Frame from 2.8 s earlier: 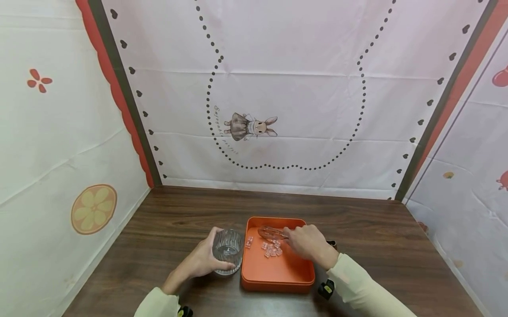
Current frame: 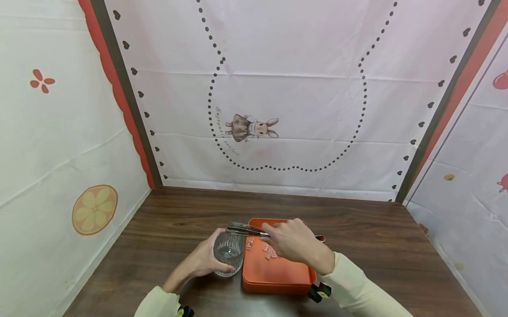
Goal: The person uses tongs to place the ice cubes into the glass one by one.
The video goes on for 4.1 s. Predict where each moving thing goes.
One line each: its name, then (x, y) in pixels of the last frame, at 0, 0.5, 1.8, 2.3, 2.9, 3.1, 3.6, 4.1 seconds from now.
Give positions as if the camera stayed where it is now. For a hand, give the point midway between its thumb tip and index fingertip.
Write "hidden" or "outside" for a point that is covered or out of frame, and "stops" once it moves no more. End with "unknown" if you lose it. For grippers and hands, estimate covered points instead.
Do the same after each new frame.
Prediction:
metal tongs: (255, 232) (252, 234) (274, 231) (275, 234) (274, 245) (273, 246) (272, 248) (269, 251)
right hand: (256, 237) (253, 239) (271, 232) (273, 235) (268, 246) (267, 246) (266, 248) (268, 253)

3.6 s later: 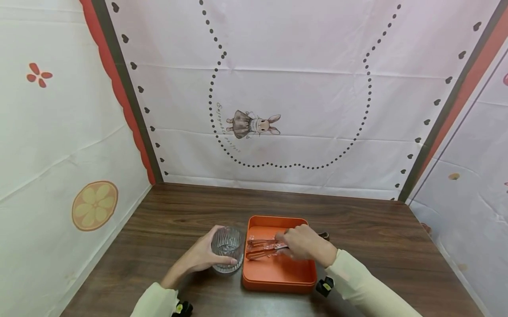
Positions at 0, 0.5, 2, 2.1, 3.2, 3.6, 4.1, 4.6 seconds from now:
metal tongs: (272, 247) (270, 249) (271, 251) (271, 251) (271, 250) (277, 245) (281, 231) (276, 227)
clear ice cube: (250, 246) (250, 248) (249, 249) (249, 249) (250, 250) (254, 244) (259, 230) (252, 227)
right hand: (267, 247) (269, 251) (269, 254) (269, 254) (270, 251) (276, 248) (282, 236) (277, 233)

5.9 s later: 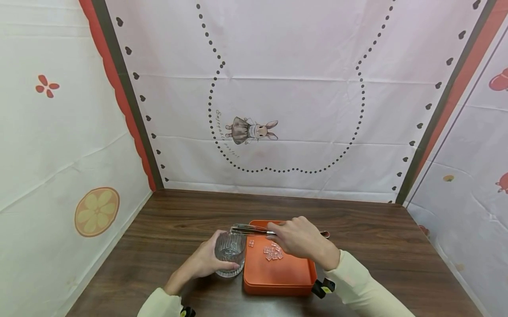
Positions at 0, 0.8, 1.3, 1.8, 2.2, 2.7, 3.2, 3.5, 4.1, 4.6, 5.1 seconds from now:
metal tongs: (260, 231) (258, 230) (264, 232) (272, 235) (277, 235) (275, 239) (273, 239) (272, 241) (271, 244) (271, 248) (271, 249)
right hand: (261, 236) (258, 236) (259, 234) (265, 232) (272, 233) (271, 238) (269, 239) (269, 240) (268, 245) (269, 250) (270, 251)

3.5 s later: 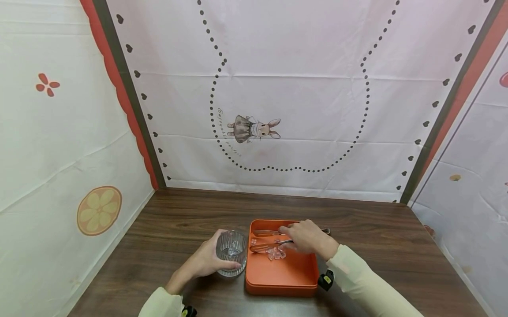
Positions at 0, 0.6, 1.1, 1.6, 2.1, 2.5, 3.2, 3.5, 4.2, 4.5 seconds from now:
metal tongs: (275, 240) (274, 244) (273, 248) (273, 249) (273, 250) (273, 250) (278, 240) (280, 235) (280, 228) (278, 227)
clear ice cube: (254, 242) (254, 242) (252, 248) (252, 249) (252, 250) (252, 250) (256, 240) (258, 234) (257, 227) (254, 226)
right hand: (271, 240) (270, 245) (271, 250) (273, 251) (272, 252) (272, 252) (278, 246) (280, 241) (281, 234) (280, 232)

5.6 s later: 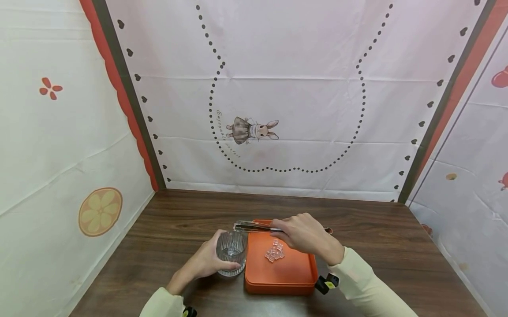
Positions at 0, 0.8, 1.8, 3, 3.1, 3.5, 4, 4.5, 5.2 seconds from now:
metal tongs: (263, 228) (259, 229) (262, 231) (282, 234) (282, 235) (284, 235) (287, 236) stops
right hand: (264, 233) (260, 235) (263, 237) (277, 236) (278, 236) (281, 236) (283, 237) (285, 240) (285, 244)

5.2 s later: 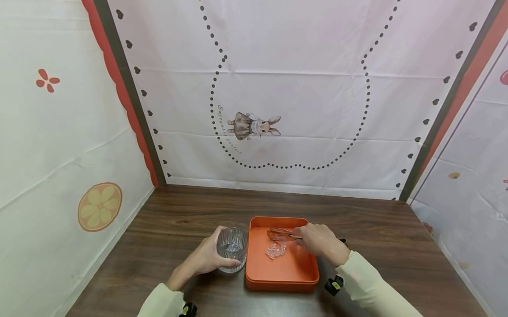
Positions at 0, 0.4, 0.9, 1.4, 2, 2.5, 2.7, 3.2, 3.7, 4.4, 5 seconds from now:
metal tongs: (288, 235) (288, 235) (288, 234) (288, 235) (288, 235) (287, 235) (288, 232) (287, 227) (285, 223) (277, 219) (264, 221)
clear ice cube: (277, 240) (277, 240) (277, 240) (277, 240) (277, 239) (276, 238) (274, 234) (272, 226) (267, 220) (257, 215) (242, 219)
right hand: (286, 242) (285, 242) (285, 242) (285, 242) (286, 241) (287, 240) (285, 237) (285, 231) (284, 228) (277, 225) (263, 228)

